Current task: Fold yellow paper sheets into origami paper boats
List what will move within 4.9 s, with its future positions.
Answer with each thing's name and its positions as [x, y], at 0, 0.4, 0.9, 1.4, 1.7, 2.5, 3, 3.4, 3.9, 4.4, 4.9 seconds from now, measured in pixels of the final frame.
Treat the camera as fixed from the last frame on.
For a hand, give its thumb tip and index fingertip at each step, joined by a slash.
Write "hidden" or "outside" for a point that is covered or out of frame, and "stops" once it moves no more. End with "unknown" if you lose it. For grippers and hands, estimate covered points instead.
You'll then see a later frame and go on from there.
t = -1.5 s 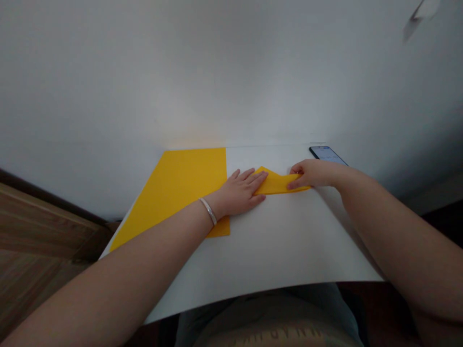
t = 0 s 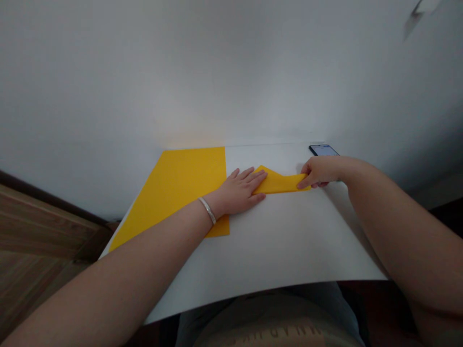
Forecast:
partly folded yellow origami paper: [273, 182] [273, 182] [273, 183] [275, 182] [277, 182] [276, 178] [276, 180] [274, 182] [272, 183] [266, 171] [270, 171]
right hand: [299, 188]/[308, 188] [301, 189]/[312, 189] [306, 192]/[312, 187] [289, 189]/[305, 184] [284, 189]/[295, 182] [270, 188]/[277, 175] [281, 190]/[291, 180] [294, 191]/[306, 184] [309, 190]/[318, 185] [281, 169]/[280, 169] [277, 173]/[279, 172]

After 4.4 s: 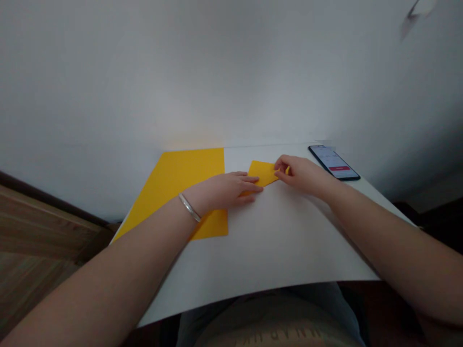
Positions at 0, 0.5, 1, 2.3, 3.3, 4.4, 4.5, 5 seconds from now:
partly folded yellow origami paper: [265, 174] [269, 174] [268, 174] [266, 168] [268, 177] [275, 169] stops
left hand: [252, 200]/[262, 192] [255, 192]/[257, 195] [253, 184]/[253, 189] [242, 180]/[254, 154] [248, 179]/[256, 170] [256, 192]/[260, 190] [258, 192]/[261, 190] [259, 190]/[262, 186]
right hand: [279, 173]/[278, 172] [275, 176]/[278, 176] [276, 177]/[278, 176] [281, 165]/[277, 164] [270, 200]/[263, 187] [263, 194]/[264, 192] [263, 192]/[264, 192] [264, 191]/[265, 191]

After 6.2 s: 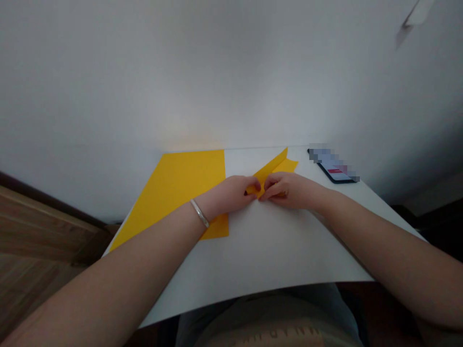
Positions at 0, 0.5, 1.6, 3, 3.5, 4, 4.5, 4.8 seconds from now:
partly folded yellow origami paper: [271, 173] [269, 178] [276, 166] [264, 174] [264, 175] [263, 181] [266, 178] [267, 178]
left hand: [256, 195]/[259, 192] [252, 195]/[259, 194] [264, 193]/[261, 192] [248, 182]/[240, 185] [249, 183]/[242, 184] [244, 184]/[244, 176] [249, 188]/[258, 188] [249, 189]/[260, 188]
right hand: [267, 197]/[261, 203] [278, 198]/[271, 204] [268, 189]/[269, 189] [275, 178]/[275, 178] [273, 182]/[271, 178] [278, 185]/[277, 175] [286, 170]/[283, 164] [283, 175]/[287, 163]

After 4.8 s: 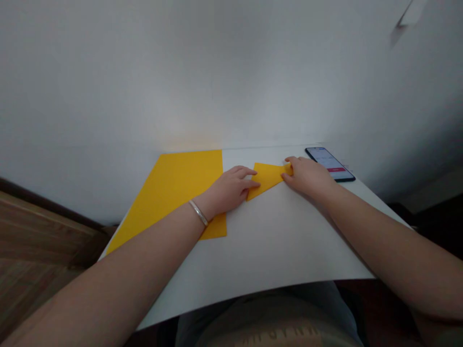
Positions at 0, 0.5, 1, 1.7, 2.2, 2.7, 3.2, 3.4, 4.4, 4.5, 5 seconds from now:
partly folded yellow origami paper: [266, 177] [267, 180] [261, 174] [255, 171] [255, 168] [245, 174] [245, 175] stops
left hand: [249, 188]/[260, 187] [254, 195]/[267, 191] [256, 196]/[269, 191] [259, 200]/[268, 183] [260, 196]/[269, 180] [258, 193]/[258, 192] [259, 197]/[261, 198] [258, 198]/[263, 198] [253, 199]/[263, 202] [252, 199]/[263, 202] [251, 198]/[266, 193]
right hand: [283, 174]/[286, 162] [278, 173]/[284, 163] [268, 183]/[265, 168] [278, 193]/[270, 188] [273, 181]/[271, 182] [267, 192]/[268, 193] [268, 195]/[268, 197] [270, 195]/[271, 196] [277, 199]/[284, 196] [279, 198]/[285, 197] [277, 200]/[274, 193]

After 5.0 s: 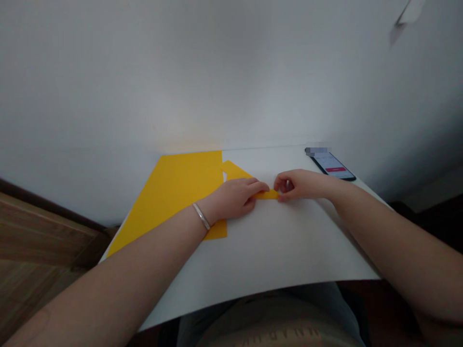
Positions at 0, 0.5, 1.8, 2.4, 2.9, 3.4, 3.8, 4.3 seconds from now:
partly folded yellow origami paper: [245, 177] [247, 177] [246, 175] [241, 160] [259, 171] [264, 177] [266, 184] [263, 186]
left hand: [254, 198]/[269, 193] [257, 199]/[274, 199] [258, 197]/[271, 198] [258, 192]/[271, 189] [256, 183]/[266, 176] [253, 193]/[255, 192] [268, 206]/[270, 202] [259, 197]/[268, 192]
right hand: [279, 200]/[276, 193] [276, 194]/[278, 196] [269, 197]/[275, 195] [278, 182]/[278, 183] [288, 173]/[282, 175] [290, 170]/[283, 171] [274, 181]/[267, 175] [270, 181]/[263, 181]

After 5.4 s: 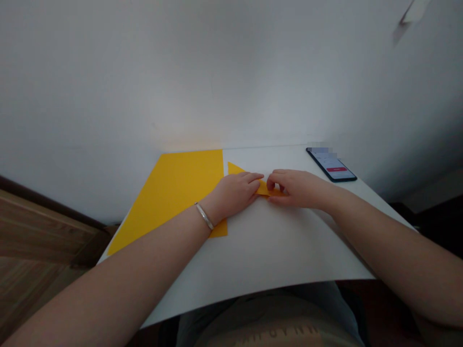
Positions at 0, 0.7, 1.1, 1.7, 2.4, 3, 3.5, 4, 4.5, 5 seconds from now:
partly folded yellow origami paper: [260, 186] [261, 185] [259, 181] [256, 180] [257, 178] stops
left hand: [260, 193]/[260, 187] [263, 197]/[262, 194] [262, 202]/[264, 200] [264, 198]/[265, 194] [264, 196]/[267, 192] [263, 196]/[264, 196] [262, 198]/[262, 199] [266, 198]/[272, 195] [265, 199]/[269, 196] [266, 197]/[273, 193]
right hand: [271, 197]/[271, 192] [279, 186]/[275, 184] [282, 183]/[274, 179] [278, 195]/[272, 192] [272, 192]/[269, 188] [270, 187]/[272, 188] [280, 188]/[281, 190] [279, 185]/[281, 189] [286, 188]/[281, 191] [278, 189]/[272, 188]

